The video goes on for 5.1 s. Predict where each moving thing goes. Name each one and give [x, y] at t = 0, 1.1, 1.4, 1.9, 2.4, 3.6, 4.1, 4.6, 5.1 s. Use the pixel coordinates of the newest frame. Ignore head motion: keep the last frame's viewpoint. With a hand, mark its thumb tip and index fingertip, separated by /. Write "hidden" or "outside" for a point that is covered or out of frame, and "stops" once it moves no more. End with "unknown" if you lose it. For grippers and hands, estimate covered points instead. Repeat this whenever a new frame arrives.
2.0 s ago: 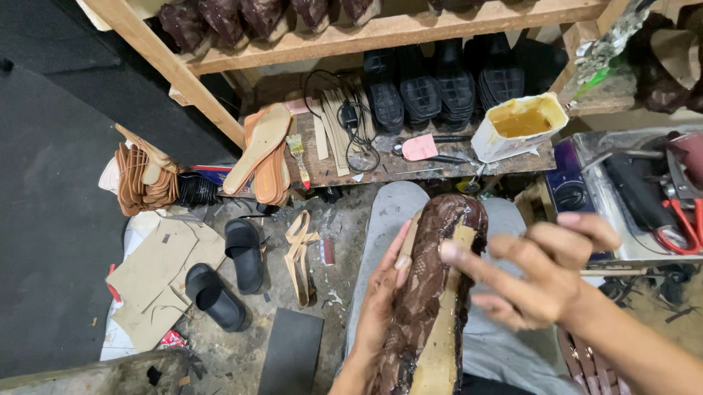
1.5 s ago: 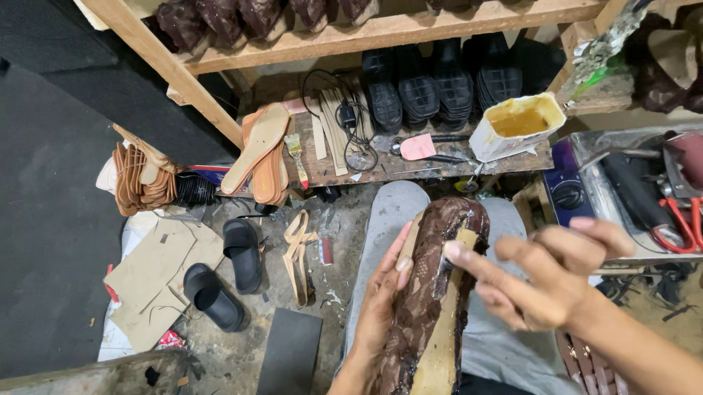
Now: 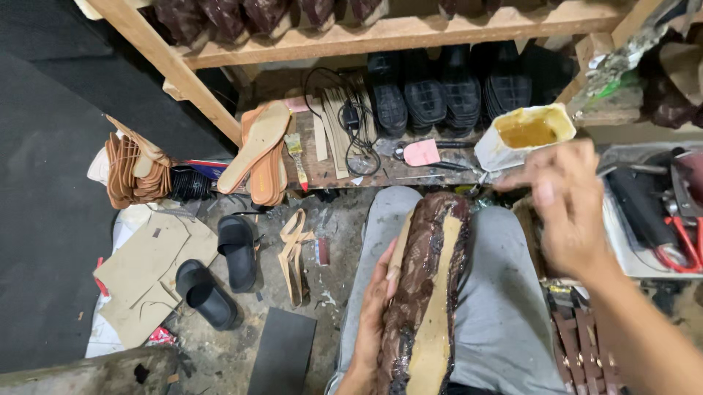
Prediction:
brown patterned shoe on a last with tan insole: [426, 298] [443, 314] [442, 316] [443, 315] [437, 306] [419, 284] [446, 294] [446, 311] [444, 303]
left hand: [385, 276]/[402, 240] [404, 284]/[418, 243] [403, 283]/[417, 241] [408, 279]/[417, 236] [400, 278]/[411, 236] [378, 264]/[399, 235] [405, 284]/[412, 236] [402, 294]/[412, 245] [399, 288]/[412, 244]
right hand: [541, 192]/[513, 191] [491, 338]/[460, 279] [485, 340]/[453, 289] [480, 361]/[446, 318] [472, 340]/[442, 300] [523, 125]/[546, 134] [543, 306]/[465, 250] [489, 342]/[451, 292] [477, 315]/[452, 268]

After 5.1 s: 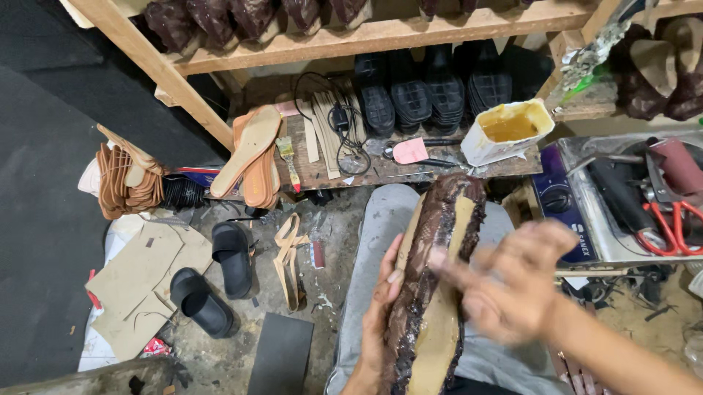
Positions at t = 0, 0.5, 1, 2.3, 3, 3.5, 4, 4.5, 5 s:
brown patterned shoe on a last with tan insole: [434, 287] [418, 274] [424, 264] [426, 277] [428, 285] [419, 282] [406, 269] [407, 262] [408, 269]
left hand: [391, 274]/[402, 234] [376, 257]/[398, 225] [383, 248]/[399, 215] [392, 264]/[401, 224] [392, 279]/[403, 232] [374, 267]/[405, 240] [367, 248]/[415, 233] [368, 248]/[402, 229] [368, 248]/[422, 235]
right hand: [464, 291]/[439, 249] [500, 125]/[517, 121] [498, 251]/[442, 237] [451, 331]/[422, 300] [467, 272]/[443, 240] [503, 218]/[487, 211] [494, 126]/[516, 130] [453, 324]/[416, 281] [441, 336]/[439, 302]

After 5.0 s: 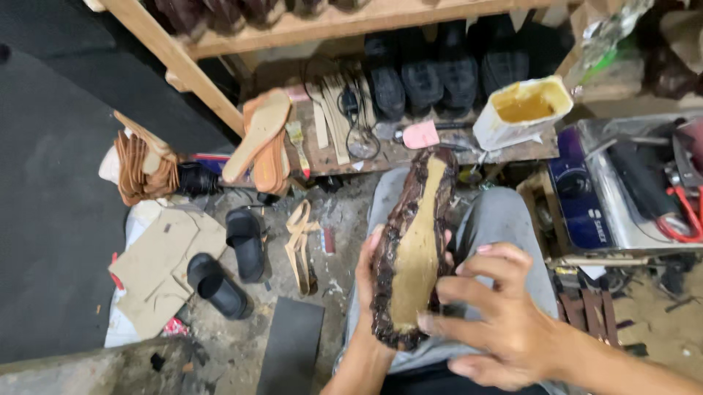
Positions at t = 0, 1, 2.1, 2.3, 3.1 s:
brown patterned shoe on a last with tan insole: [414, 249] [465, 216] [440, 257] [444, 264] [478, 275]
left hand: [374, 228]/[429, 215] [368, 186]/[397, 153] [363, 208]/[427, 184] [360, 216]/[422, 188] [400, 287]/[447, 225]
right hand: [446, 314]/[444, 281] [503, 310]/[659, 276] [512, 353]/[579, 313] [527, 355]/[571, 311] [487, 355]/[578, 293]

